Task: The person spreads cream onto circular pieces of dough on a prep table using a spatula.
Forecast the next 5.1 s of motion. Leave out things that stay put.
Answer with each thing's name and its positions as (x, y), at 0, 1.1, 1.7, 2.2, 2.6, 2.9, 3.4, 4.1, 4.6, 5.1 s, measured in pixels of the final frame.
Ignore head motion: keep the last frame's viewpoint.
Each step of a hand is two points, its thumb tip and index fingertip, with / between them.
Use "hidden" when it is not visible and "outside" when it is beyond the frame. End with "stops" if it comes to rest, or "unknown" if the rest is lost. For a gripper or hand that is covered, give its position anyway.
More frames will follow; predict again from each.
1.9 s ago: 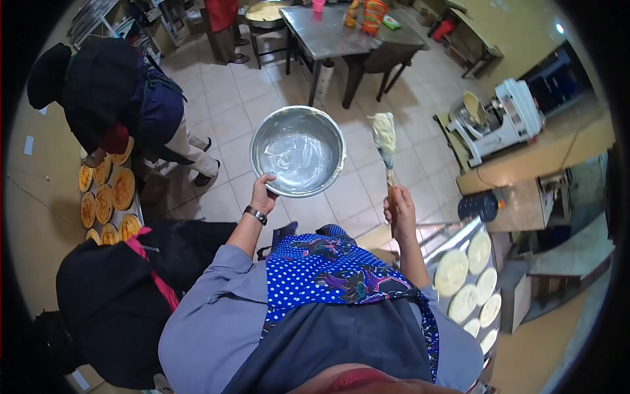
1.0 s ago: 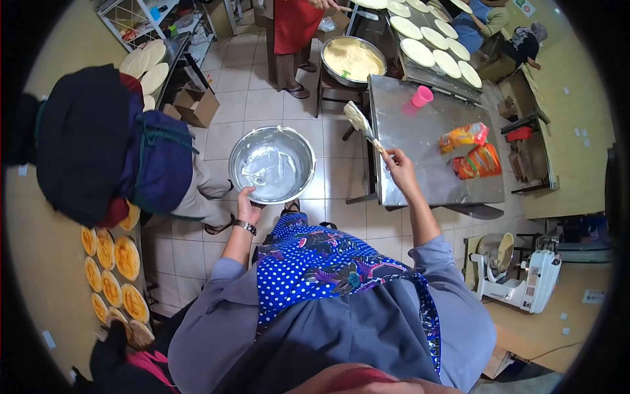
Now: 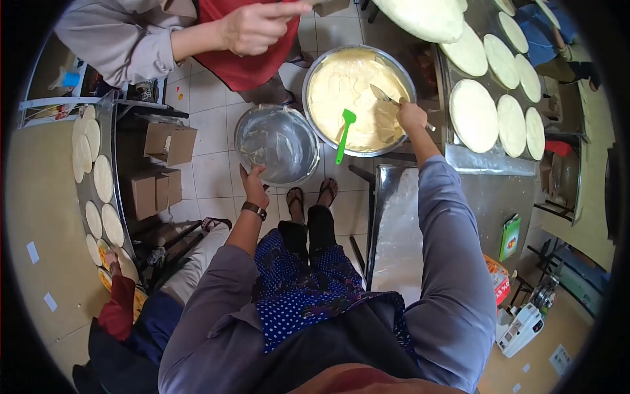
small steel mixing bowl: (277, 146) (271, 119) (292, 99) (261, 118) (264, 115) (255, 105) (307, 84) (258, 114) (264, 116) (267, 89)
wooden-handled metal spatula: (398, 104) (350, 99) (375, 117) (377, 105) (345, 107) (348, 104) (343, 111) (389, 91) (344, 104) (354, 88)
left hand: (262, 168)/(249, 158) (249, 141)/(244, 135) (253, 111)/(264, 108) (230, 133)/(239, 133) (233, 130)/(244, 129) (224, 124)/(234, 121) (268, 95)/(277, 95) (228, 130)/(237, 129) (236, 129)/(244, 129) (233, 107)/(243, 104)
right hand: (401, 108)/(401, 105) (371, 106)/(368, 107) (404, 134)/(390, 118) (389, 107)/(392, 107) (357, 109)/(356, 110) (364, 107)/(362, 108) (365, 123)/(357, 112) (395, 95)/(396, 93) (356, 106)/(355, 108) (369, 99)/(366, 97)

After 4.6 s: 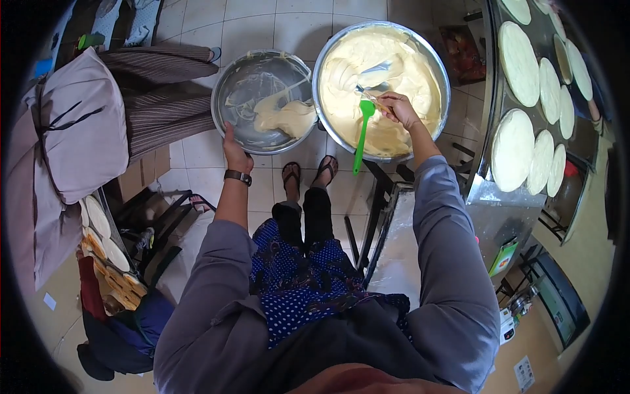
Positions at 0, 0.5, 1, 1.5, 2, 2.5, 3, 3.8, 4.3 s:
small steel mixing bowl: (264, 102) (269, 75) (297, 76) (261, 110) (254, 107) (310, 79) (263, 97) (266, 111) (280, 95)
wooden-handled metal spatula: (366, 95) (390, 90) (409, 131) (381, 102) (368, 102) (358, 117) (425, 132) (367, 110) (413, 111)
left hand: (226, 121)/(238, 116) (221, 102)/(237, 92) (241, 95)/(260, 89) (224, 135)/(235, 128) (217, 131)/(228, 124) (253, 98)/(270, 89) (218, 126)/(234, 115) (228, 134)/(240, 127) (230, 120)/(243, 110)
right hand: (381, 100)/(378, 101) (408, 110)/(404, 105) (436, 158)/(431, 142) (390, 108)/(390, 107) (386, 109)/(382, 109) (391, 141)/(387, 126) (433, 142)/(431, 135) (379, 113)/(375, 114) (432, 131)/(425, 128)

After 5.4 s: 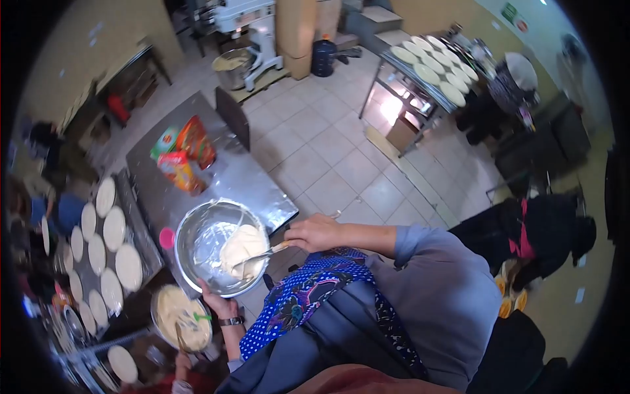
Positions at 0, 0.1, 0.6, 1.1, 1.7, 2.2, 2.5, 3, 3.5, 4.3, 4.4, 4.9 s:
small steel mixing bowl: (222, 247) (247, 217) (378, 108) (374, 65) (370, 36) (387, 23) (394, 25) (394, 23) (410, 20) (435, 38) stops
wooden-handled metal spatula: (271, 251) (298, 227) (412, 120) (402, 86) (383, 43) (395, 30) (414, 36) (408, 37) (404, 21) (428, 40) (431, 48) (430, 41)
left hand: (199, 279)/(210, 269) (217, 242)/(229, 234) (350, 100)/(353, 106) unknown
right hand: (294, 247)/(292, 242) (322, 225)/(320, 221) (426, 125)/(422, 121) (413, 89)/(410, 87) (393, 47)/(390, 45) (400, 32)/(398, 34) (416, 36)/(415, 38) (406, 37)/(408, 39) (405, 23)/(406, 23) (425, 38)/(426, 40) (426, 45)/(428, 47) (426, 38)/(427, 40)

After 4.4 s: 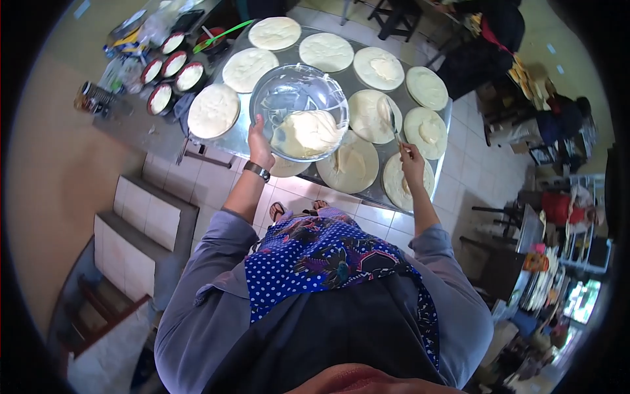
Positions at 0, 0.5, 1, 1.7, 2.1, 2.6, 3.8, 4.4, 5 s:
small steel mixing bowl: (298, 112) (282, 106) (281, 92) (227, 81) (224, 72) (244, 61) (249, 50) (233, 49) (198, 49)
wooden-handled metal spatula: (397, 135) (362, 135) (299, 131) (321, 91) (294, 104) (264, 94) (330, 55) (249, 58) (193, 85)
left hand: (259, 115)/(267, 114) (243, 104)/(249, 102) (245, 85)/(252, 85) (193, 86)/(203, 86) (192, 71)/(199, 74) (215, 50)/(224, 54) (215, 51)/(223, 57) (203, 46)/(212, 47) (172, 50)/(182, 51)
right hand: (403, 149)/(401, 143) (370, 149)/(369, 146) (318, 136)/(318, 134) (328, 105)/(327, 105) (302, 117)/(303, 115) (278, 96)/(281, 98) (336, 66)/(337, 65) (260, 65)/(261, 61) (203, 86)/(200, 90)

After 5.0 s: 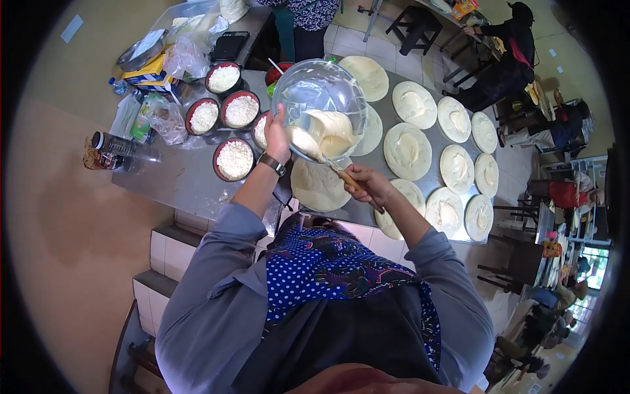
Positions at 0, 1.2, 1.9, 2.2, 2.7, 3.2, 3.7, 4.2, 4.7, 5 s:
small steel mixing bowl: (319, 110) (323, 113) (293, 128) (264, 131) (283, 146) (316, 180) (342, 186) (348, 203) (344, 223) (334, 229)
wooden-handled metal spatula: (333, 166) (354, 138) (341, 180) (372, 138) (333, 172) (329, 232) (418, 236) (398, 241) (381, 249) (373, 257)
left hand: (278, 105)/(283, 104) (281, 110)/(284, 108) (250, 127)/(258, 123) (221, 137)/(230, 133) (239, 141)/(246, 134) (276, 159)/(285, 155) (303, 175)/(310, 172) (311, 199)/(312, 189) (307, 220)/(304, 207) (291, 222)/(294, 210)
right hand: (352, 171)/(348, 174) (380, 143)/(376, 140) (353, 183)/(347, 186) (379, 157)/(380, 156) (359, 186)/(357, 181) (349, 240)/(347, 240) (415, 251)/(412, 250) (405, 258)/(406, 254) (401, 260)/(400, 256) (394, 258)/(392, 255)

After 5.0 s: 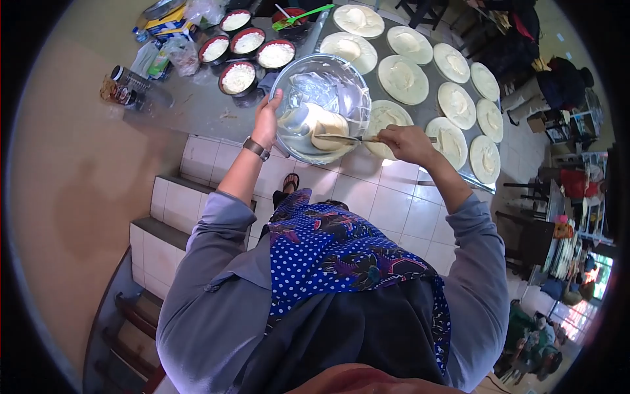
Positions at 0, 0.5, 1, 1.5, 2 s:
small steel mixing bowl: (320, 108) (263, 103) (194, 111) (182, 105) (190, 98)
wooden-handled metal spatula: (361, 139) (296, 147) (334, 98) (325, 121) (371, 132)
left hand: (277, 90)/(283, 92) (218, 105)/(234, 106) (167, 131)/(179, 126) (167, 127)/(178, 122) (178, 117)/(194, 121)
right hand: (385, 141)/(383, 138) (318, 147)/(316, 152) (341, 115)/(339, 113) (332, 138)/(332, 141) (373, 146)/(376, 149)

